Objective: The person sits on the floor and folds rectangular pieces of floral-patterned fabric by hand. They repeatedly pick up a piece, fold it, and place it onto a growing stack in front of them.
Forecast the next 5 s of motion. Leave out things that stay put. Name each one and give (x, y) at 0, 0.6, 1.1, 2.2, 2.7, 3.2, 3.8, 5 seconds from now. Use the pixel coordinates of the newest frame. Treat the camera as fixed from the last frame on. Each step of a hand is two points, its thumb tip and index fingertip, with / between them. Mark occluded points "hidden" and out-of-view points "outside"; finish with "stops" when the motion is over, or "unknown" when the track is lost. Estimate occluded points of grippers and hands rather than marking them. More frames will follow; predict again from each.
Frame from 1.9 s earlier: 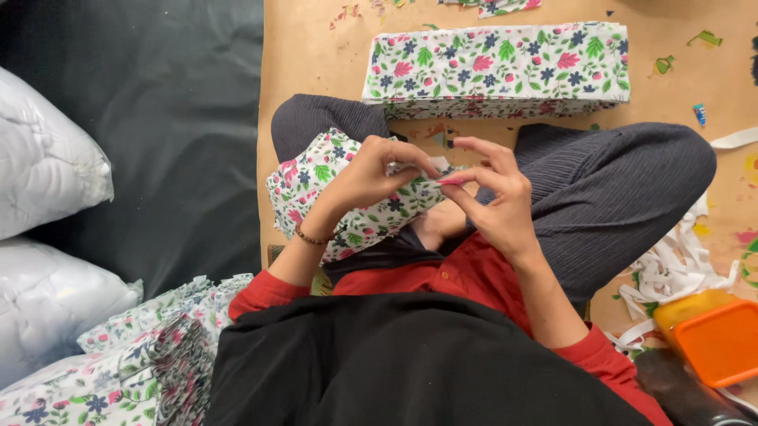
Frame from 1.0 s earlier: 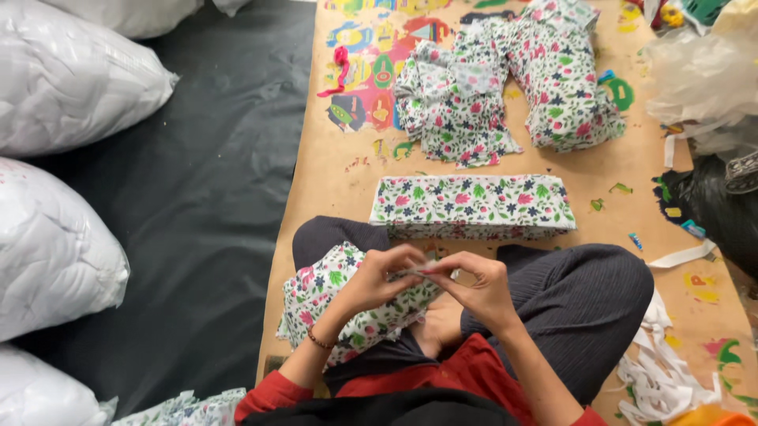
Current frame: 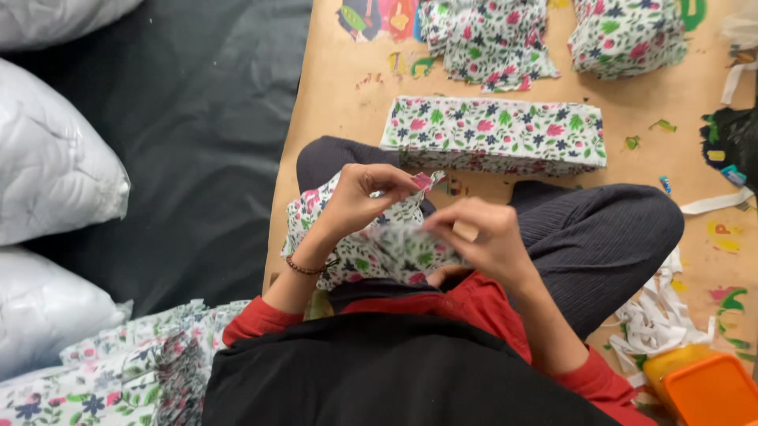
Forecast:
floral fabric piece: (397, 248) (390, 222) (431, 192) (447, 213) (463, 230) (527, 133) (511, 125) (489, 129)
left hand: (412, 193)/(417, 185) (380, 235)/(377, 228) (313, 249)/(306, 246) (309, 240)/(305, 239) (338, 204)/(329, 218) (413, 112)/(411, 114) (414, 106)/(405, 118) (347, 239)/(343, 218)
right hand: (429, 227)/(427, 225) (431, 192)/(433, 192) (592, 131)/(591, 131) (617, 180)/(635, 169) (611, 214)/(609, 211) (655, 123)/(652, 121) (607, 115)/(609, 120) (394, 214)/(388, 221)

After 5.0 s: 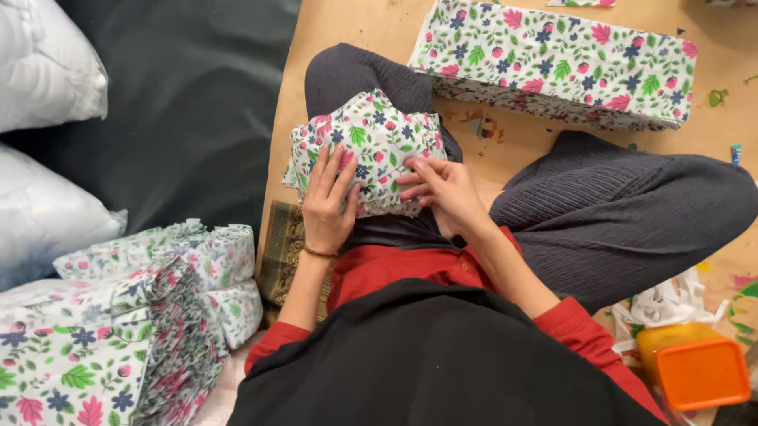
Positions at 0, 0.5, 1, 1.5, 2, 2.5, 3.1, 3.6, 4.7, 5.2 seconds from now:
floral fabric piece: (370, 148) (362, 138) (382, 140) (463, 148) (606, 24) (560, 61) (558, 61) (571, 54) stops
floral fabric piece: hidden hidden hidden hidden hidden hidden hidden (390, 147) (494, 181) (448, 180)
left hand: (359, 182)/(357, 158) (334, 180)/(320, 152) (264, 174)/(274, 150) (286, 133)/(291, 115) (431, 7)/outside (431, 48)/(440, 44) (429, 48)/(433, 45) (382, 194)/(380, 162) (308, 200)/(328, 184) (401, 142)/(409, 125)
right hand: (418, 159)/(409, 164) (357, 140)/(371, 153) (474, 112)/(481, 101) (612, 137)/(659, 106) (739, 75)/outside (679, 99)/(668, 92) (684, 105)/(673, 99) (514, 151)/(515, 126) (631, 134)/(643, 132) (533, 157)/(537, 148)

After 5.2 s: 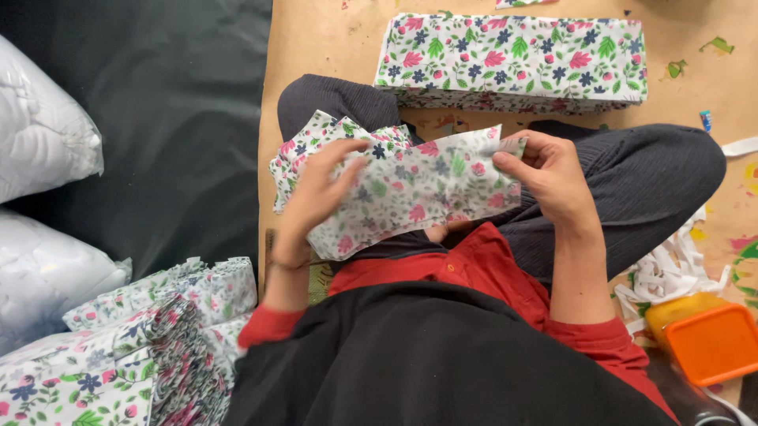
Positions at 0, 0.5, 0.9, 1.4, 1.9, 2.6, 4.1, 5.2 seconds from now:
floral fabric piece: (415, 189) (395, 186) (383, 209) (430, 217) (535, 189) (518, 199) (520, 58) (502, 58)
left hand: (365, 161)/(370, 144) (478, 205)/(491, 200) (502, 181)/(507, 175) (461, 192)/(451, 188) (374, 222)/(375, 224) (356, 192)/(347, 187) (393, 80)/(398, 82) (352, 205)/(345, 178)
right hand: (491, 156)/(495, 147) (512, 138)/(514, 134) (502, 162)/(501, 157) (506, 172)/(510, 171) (754, 147)/(730, 146) (731, 175)/(741, 179) (635, 96)/(631, 89) (407, 158)/(401, 147)

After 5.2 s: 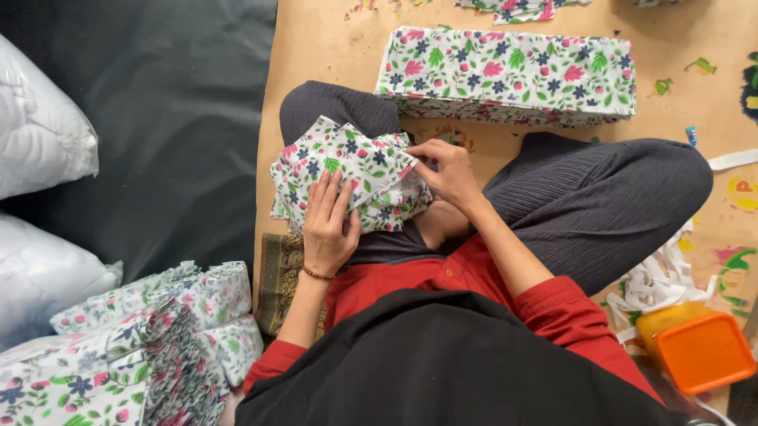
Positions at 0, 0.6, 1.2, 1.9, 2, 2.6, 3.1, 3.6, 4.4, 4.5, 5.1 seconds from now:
floral fabric piece: (353, 166) (381, 164) (414, 149) (447, 141) (449, 142) (497, 76) (495, 123) (515, 68) (509, 69) stops
left hand: (357, 207)/(351, 180) (277, 202)/(288, 191) (261, 180)/(255, 182) (279, 163)/(275, 161) (283, 163)/(277, 160) (264, 134)/(263, 127) (341, 85)/(346, 82) (398, 66)/(401, 65) (378, 88)/(387, 77) (356, 111)/(369, 100) (325, 214)/(322, 191)
right hand: (411, 162)/(405, 151) (468, 121)/(466, 121) (588, 86)/(594, 82) (623, 96)/(631, 98) (628, 94)/(640, 97) (728, 90)/(727, 96) (666, 106)/(671, 103) (631, 90)/(625, 84) (641, 102)/(629, 99) (648, 88)/(641, 84) (400, 171)/(393, 159)

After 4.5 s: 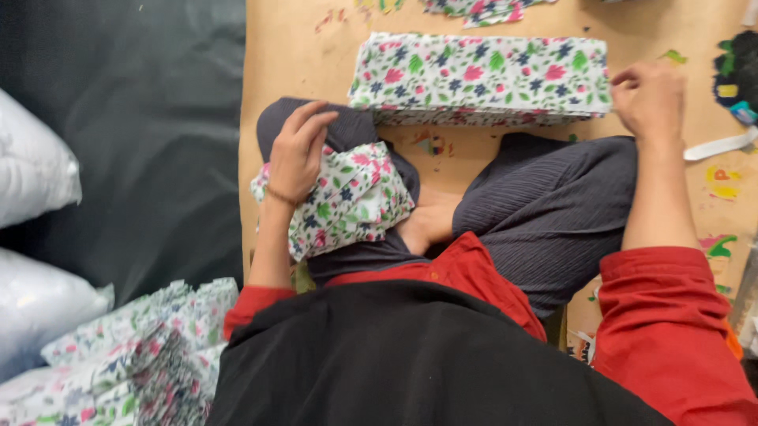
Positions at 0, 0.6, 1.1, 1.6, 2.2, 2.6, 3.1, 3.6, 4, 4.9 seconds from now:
floral fabric piece: hidden (311, 187) (301, 191) (291, 193) (330, 231) (344, 204) (369, 198) (338, 210) stops
left hand: (324, 129)/(336, 117) (300, 232)/(295, 210) (270, 233)/(279, 218) (318, 245)/(286, 228) (239, 244)/(247, 233) (266, 221)/(268, 221) (361, 175)/(361, 159) (430, 168)/(427, 163) (433, 163)/(431, 163) (426, 153)/(432, 150)
right hand: (618, 87)/(611, 83) (371, 186)/(362, 175) (355, 195)/(326, 177) (337, 180)/(315, 177) (387, 202)/(375, 172) (427, 176)/(427, 170) (436, 168)/(440, 166) (439, 157)/(439, 158) (440, 158)/(446, 162) (452, 143)/(453, 144)

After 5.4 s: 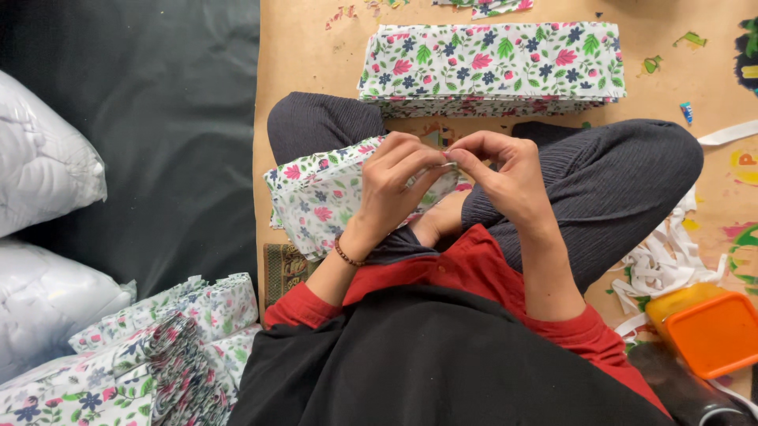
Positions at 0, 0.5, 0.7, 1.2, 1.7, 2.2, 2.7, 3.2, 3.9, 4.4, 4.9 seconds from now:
floral fabric piece: (346, 201) (378, 207) (372, 206) (431, 159) (457, 168) (493, 145) (498, 52) (496, 57) stops
floral fabric piece: hidden hidden (365, 204) (365, 204) (365, 204) (365, 204) (365, 204) (365, 204) (365, 204) (373, 200) (385, 201)
left hand: (448, 165)/(447, 164) (405, 194)/(391, 190) (326, 220)/(313, 229) (269, 219)/(271, 219) (304, 191)/(287, 193) (327, 128)/(331, 123) (373, 78)/(384, 75) (372, 86)/(378, 90) (375, 140)/(378, 131) (375, 180)/(362, 158) (426, 165)/(426, 157)
right hand: (450, 151)/(448, 150) (435, 170)/(441, 164) (443, 157)/(453, 152) (638, 88)/(655, 89) (655, 126)/(669, 128) (702, 125)/(716, 123) (622, 70)/(616, 63) (617, 81)/(602, 78) (616, 69)/(615, 61) (405, 172)/(415, 155) (440, 163)/(447, 157)

